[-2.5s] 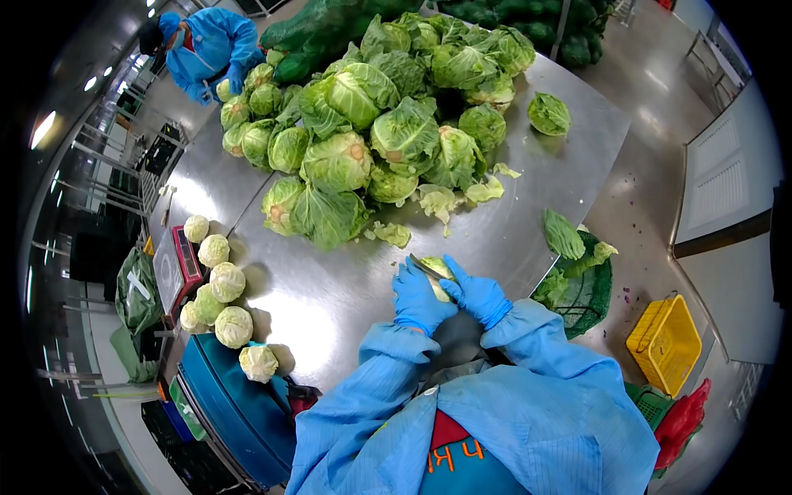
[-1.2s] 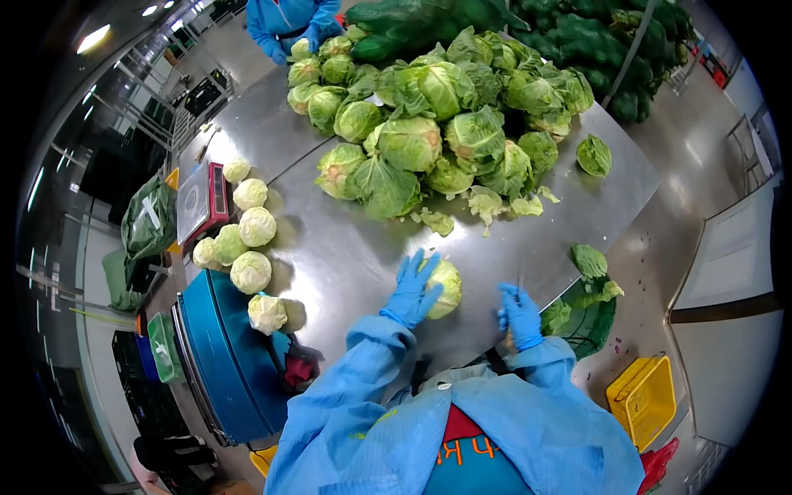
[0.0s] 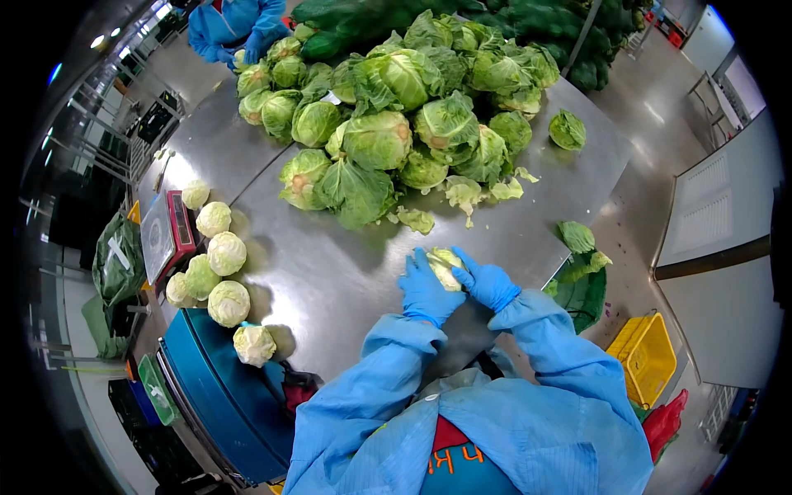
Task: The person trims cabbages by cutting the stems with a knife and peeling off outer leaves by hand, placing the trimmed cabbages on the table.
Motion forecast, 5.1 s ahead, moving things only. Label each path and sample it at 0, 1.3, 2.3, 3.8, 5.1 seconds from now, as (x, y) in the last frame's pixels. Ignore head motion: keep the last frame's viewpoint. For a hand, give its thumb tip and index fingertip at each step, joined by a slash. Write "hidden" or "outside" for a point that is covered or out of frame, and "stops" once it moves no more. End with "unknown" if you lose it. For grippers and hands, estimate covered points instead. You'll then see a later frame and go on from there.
pale green cabbage: (444, 270) (410, 298) (410, 300) (417, 314) (380, 336)
small knife: (447, 262) (423, 295) hidden (423, 254) hidden
small pale cabbage leaf: hidden hidden (428, 274) (512, 272) (512, 272)
left hand: (462, 293)/(419, 248) (422, 323)/(386, 276) (433, 321)/(382, 282) (432, 338)/(392, 292) (388, 350)/(355, 325)
right hand: (455, 270)/(458, 249) (432, 314)/(444, 290) (432, 261)/(435, 266) (436, 273)/(443, 271) (500, 260)/(500, 249)

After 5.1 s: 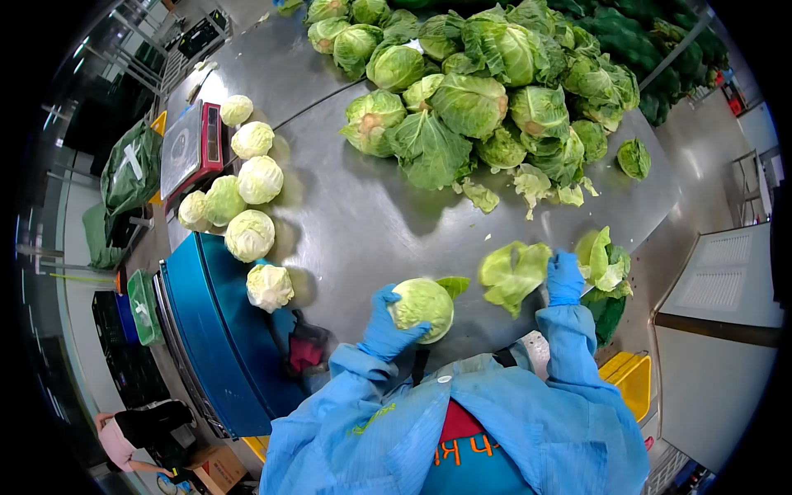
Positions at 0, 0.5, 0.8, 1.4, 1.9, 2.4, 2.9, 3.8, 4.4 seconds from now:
pale green cabbage: (422, 309) (435, 287) (423, 271) (429, 268) (428, 277) (393, 308) (402, 294) (419, 280) (414, 282)
small knife: hidden hidden (435, 278) (435, 258) (450, 243) hidden hidden (420, 272) (436, 247)
broad light green cabbage leaf: (514, 273) (575, 263) stops
large ruffled cabbage leaf: hidden hidden hidden hidden hidden (499, 268) (534, 263) stops
left hand: (428, 327)/(398, 291) (439, 318)/(427, 256) (436, 296)/(389, 247) (449, 294)/(398, 250) (447, 305)/(399, 257) (410, 340)/(375, 285) (400, 319)/(389, 266) (438, 303)/(389, 262) (438, 304)/(386, 267)
right hand: (551, 262)/(553, 251) (471, 290)/(464, 305) (449, 298)/(450, 312) (445, 268)/(454, 293) (446, 263)/(455, 255) (528, 263)/(536, 256) (472, 287)/(464, 303) (431, 292)/(442, 300) (427, 275)/(439, 262)

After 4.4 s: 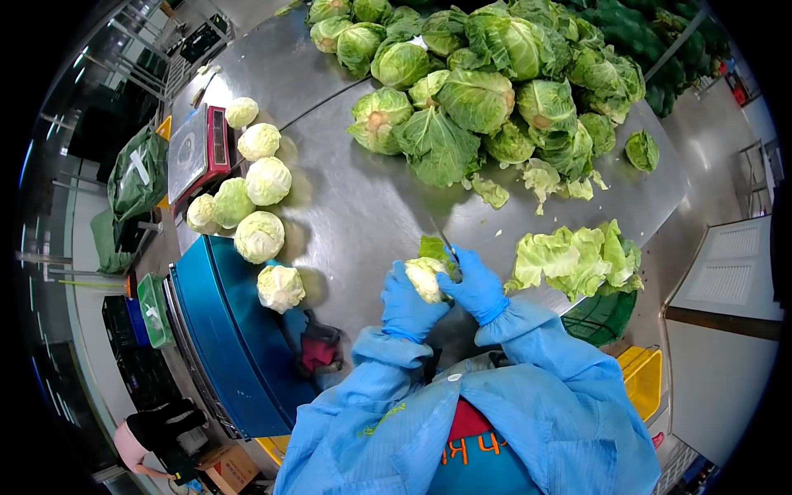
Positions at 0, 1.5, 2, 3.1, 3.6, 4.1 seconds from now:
pale green cabbage: (426, 280) (445, 304) (412, 278) (428, 269) stops
small knife: (447, 244) hidden hidden (435, 257) (427, 244) hidden
left hand: (450, 301)/(397, 265) (456, 333)/(429, 287) (404, 316)/(400, 264) (449, 290)/(400, 251) (450, 290)/(400, 251) (448, 297)/(401, 253)
right hand: (438, 273)/(451, 259) (489, 250)/(493, 246) (494, 268)/(488, 284) (443, 268)/(456, 281) (438, 261)/(456, 264) (445, 247)/(449, 231)

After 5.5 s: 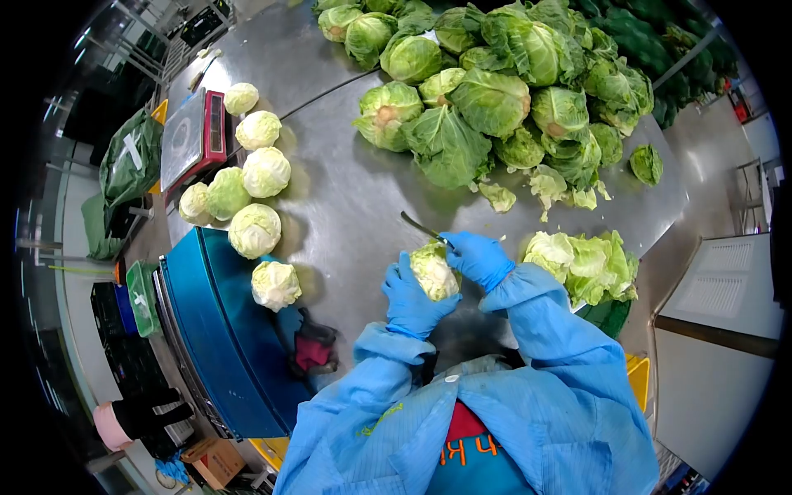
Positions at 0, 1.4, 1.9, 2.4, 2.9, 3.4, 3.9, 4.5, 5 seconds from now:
pale green cabbage: (434, 271) (441, 266) (458, 259) (459, 252) (453, 254) (451, 257) (425, 277) (447, 280) (448, 275)
small knife: (424, 229) hidden (475, 263) (468, 255) (473, 232) (499, 244) (524, 256) (446, 281) (444, 265)
cupped pale cabbage leaf: (548, 254) (583, 281) (586, 291) stops
white cabbage stem piece: hidden hidden hidden hidden hidden (476, 217) (544, 273) (517, 261) (517, 261)
left hand: (455, 296)/(402, 256) (429, 309)/(426, 250) (464, 287)/(444, 224) (469, 276)/(437, 222) (466, 277)/(432, 228) (463, 278)/(437, 235) (438, 306)/(405, 255) (467, 303)/(432, 261) (472, 299)/(422, 254)
right hand: (445, 256)/(439, 237) (543, 277)/(548, 260) (487, 285)/(485, 294) (480, 273)/(481, 287) (481, 232)/(483, 247) (472, 236)/(477, 227) (526, 261)/(513, 280) (463, 296)/(470, 301) (461, 283)/(471, 288)

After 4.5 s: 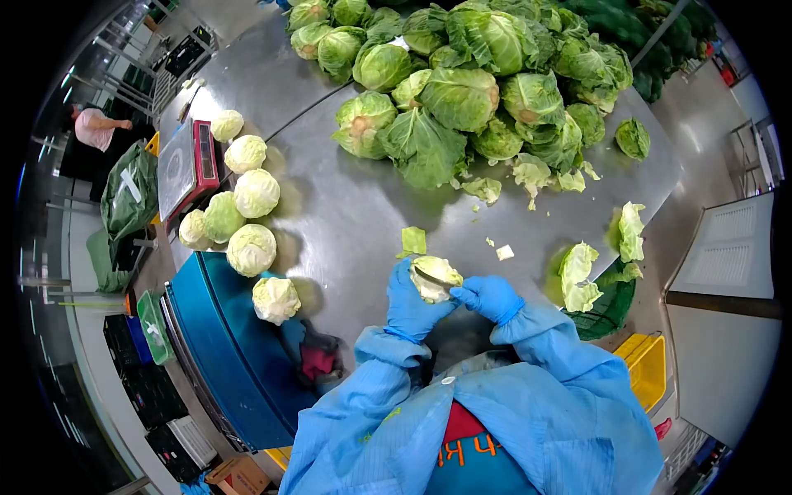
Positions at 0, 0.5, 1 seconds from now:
small knife: (436, 280) (432, 264) (463, 256)
right hand: (453, 293)/(462, 297) (449, 280)/(462, 284) (456, 270)/(468, 268)

